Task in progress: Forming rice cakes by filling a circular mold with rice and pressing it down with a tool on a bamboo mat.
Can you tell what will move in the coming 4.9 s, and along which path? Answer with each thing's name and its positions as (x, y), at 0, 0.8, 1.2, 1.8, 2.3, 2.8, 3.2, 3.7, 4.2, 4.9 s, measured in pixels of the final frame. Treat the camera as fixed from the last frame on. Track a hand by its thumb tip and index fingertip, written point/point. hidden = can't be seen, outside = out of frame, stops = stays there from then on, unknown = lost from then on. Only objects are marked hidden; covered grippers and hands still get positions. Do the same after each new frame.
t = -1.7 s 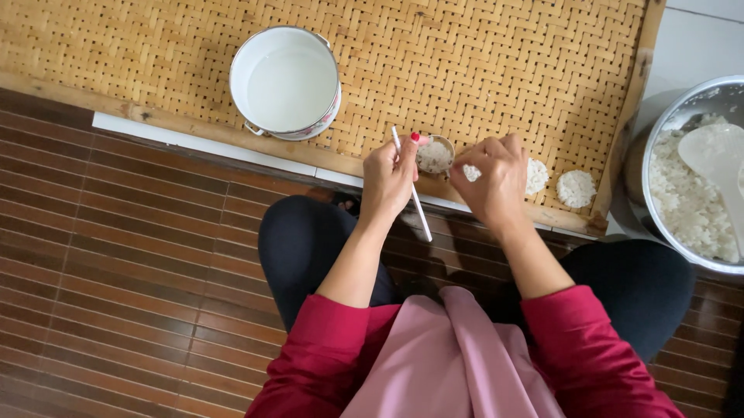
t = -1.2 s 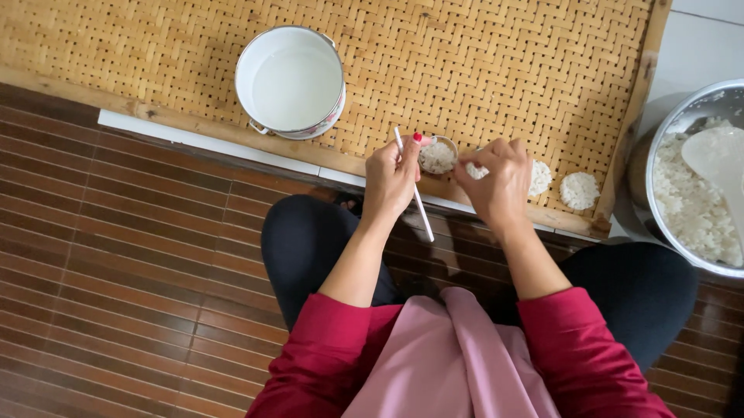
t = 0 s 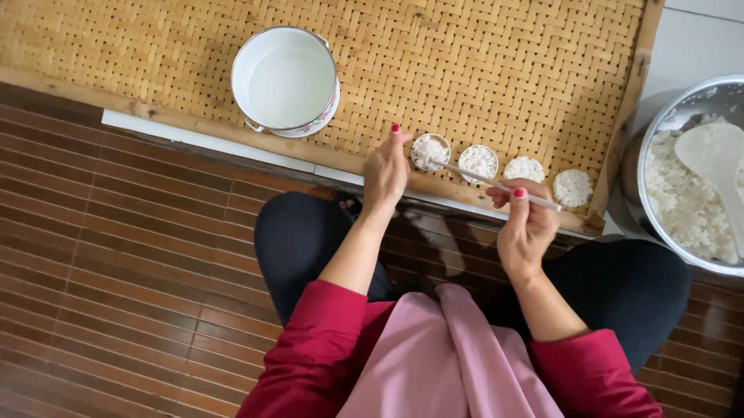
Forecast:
white chopstick: (494, 183) (486, 172) (485, 170) (473, 171) (478, 167) (491, 172) (493, 173) (498, 169) (499, 172) (510, 168)
left hand: (396, 124)/(413, 136) (398, 125)/(417, 145) (398, 125)/(418, 148) (389, 127)/(415, 147) (393, 129)/(415, 151) (390, 129)/(410, 151) stops
right hand: (522, 185)/(503, 183) (501, 174)/(488, 173) (500, 173)/(485, 171) (485, 175)/(472, 172) (506, 170)/(488, 168) (517, 169)/(498, 170) (523, 169)/(504, 171) (528, 164)/(510, 168) (534, 166)/(515, 171) (542, 165)/(523, 169)

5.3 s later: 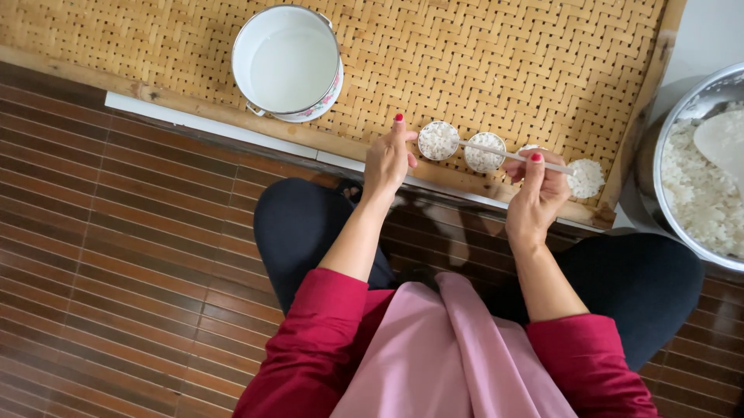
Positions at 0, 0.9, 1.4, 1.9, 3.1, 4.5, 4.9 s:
white chopstick: (511, 156) (518, 151) (518, 153) (495, 143) (486, 147) (500, 160) (499, 160)
right hand: (540, 154)/(520, 157) (555, 151)/(533, 154) (551, 151)/(531, 154) (520, 140)/(501, 142) (516, 144)/(497, 146) (526, 154)/(508, 157) (530, 153)/(511, 157)

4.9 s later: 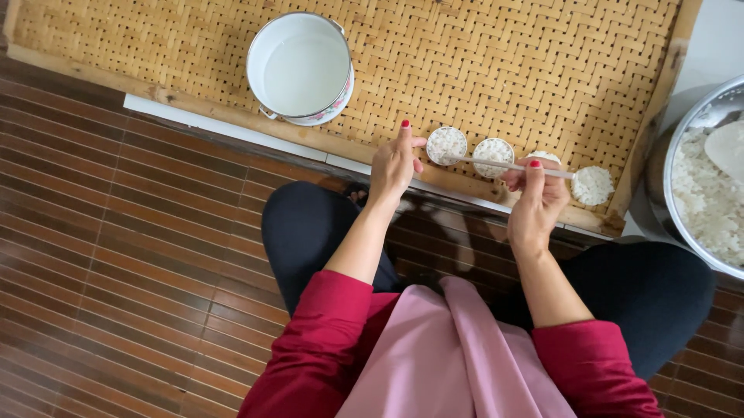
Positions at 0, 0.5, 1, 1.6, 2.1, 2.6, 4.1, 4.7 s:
white chopstick: (508, 166) (513, 163) (531, 162) (510, 155) (506, 149) (502, 152) (519, 158) (527, 166)
right hand: (539, 159)/(520, 163) (545, 158)/(527, 160) (563, 157)/(543, 159) (542, 152)/(521, 153) (532, 146)/(512, 147) (531, 150)/(513, 150) (547, 153)/(528, 157) (561, 159)/(540, 165)

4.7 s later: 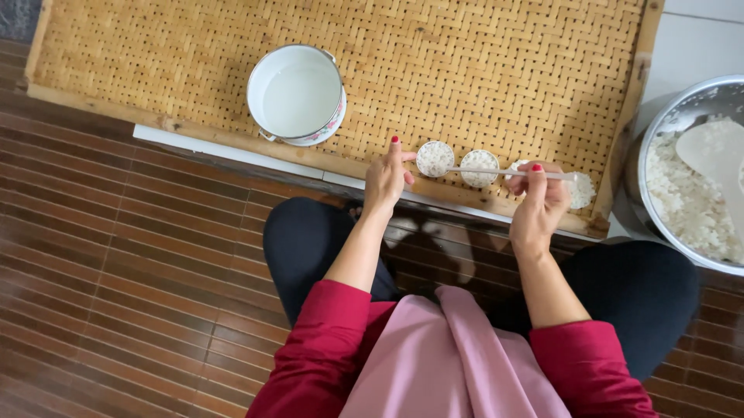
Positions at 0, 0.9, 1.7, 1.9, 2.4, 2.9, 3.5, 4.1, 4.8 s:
white chopstick: (510, 173) (403, 192) (365, 180) (368, 182) (371, 185) stops
left hand: (395, 140)/(415, 158) (367, 140)/(381, 161) (308, 141)/(328, 161) (313, 139)/(333, 159) (317, 141)/(337, 161) (320, 141)/(340, 161) stops
right hand: (541, 165)/(523, 171) (431, 212)/(431, 177) (461, 193)/(485, 140) (457, 192)/(480, 141) (465, 198)/(487, 143) (462, 191)/(482, 140) (467, 182)/(491, 171) (464, 196)/(469, 152) (460, 193)/(477, 147)

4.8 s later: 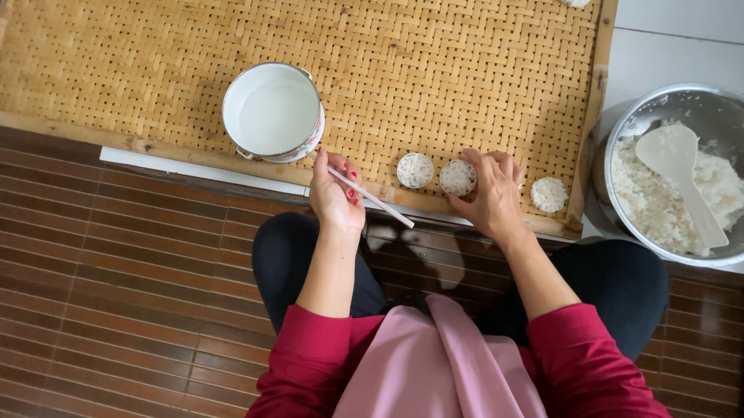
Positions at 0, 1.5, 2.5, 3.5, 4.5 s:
white chopstick: (370, 196) (370, 195) (376, 190) (401, 204) (533, 245)
thin ring mold: (458, 178) hidden (554, 168) stops
white rice paddle: (681, 179) (681, 179) (681, 179) (719, 220) (700, 198)
left hand: (315, 147)/(336, 168) (318, 148)/(339, 169) (335, 142)/(354, 163) (372, 147)/(387, 168) (564, 222)/(563, 225)
right hand: (450, 197)/(465, 152) (496, 182)/(520, 142) (569, 152)/(591, 126) (713, 244)/(717, 233) (677, 221)/(686, 205)

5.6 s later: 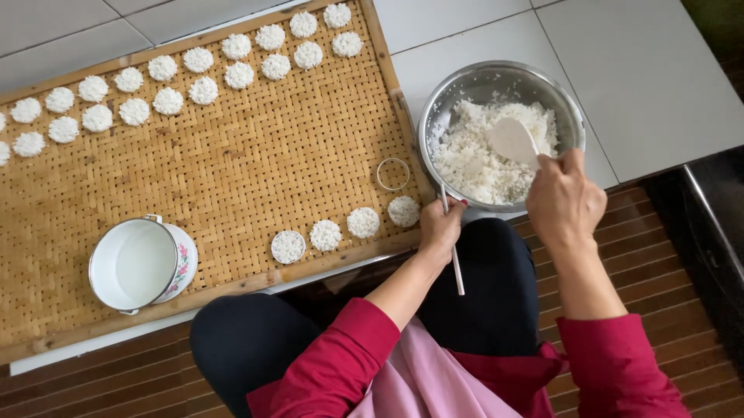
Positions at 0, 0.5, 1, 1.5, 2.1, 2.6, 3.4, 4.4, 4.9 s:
white chopstick: (452, 239) (457, 243) (457, 245) (463, 245) (450, 247) (459, 247) (370, 307) (331, 271) (335, 269)
white rice paddle: (525, 153) (476, 169) (463, 174) (478, 184) (483, 174) (502, 177) (433, 187) (418, 171) (425, 172)
left hand: (465, 205)/(465, 211) (471, 210)/(474, 216) (473, 210)/(476, 215) (477, 215)/(478, 221) (462, 214)/(449, 201) (470, 214)/(454, 191) (367, 241)/(385, 240) (318, 227)/(340, 223) (312, 227)/(339, 227)
right hand: (548, 171)/(541, 161) (490, 183)/(489, 180) (480, 185)/(476, 176) (501, 198)/(494, 184) (508, 191)/(501, 176) (525, 197)/(521, 183) (458, 207)/(454, 188) (450, 199)/(433, 180) (453, 197)/(441, 178)

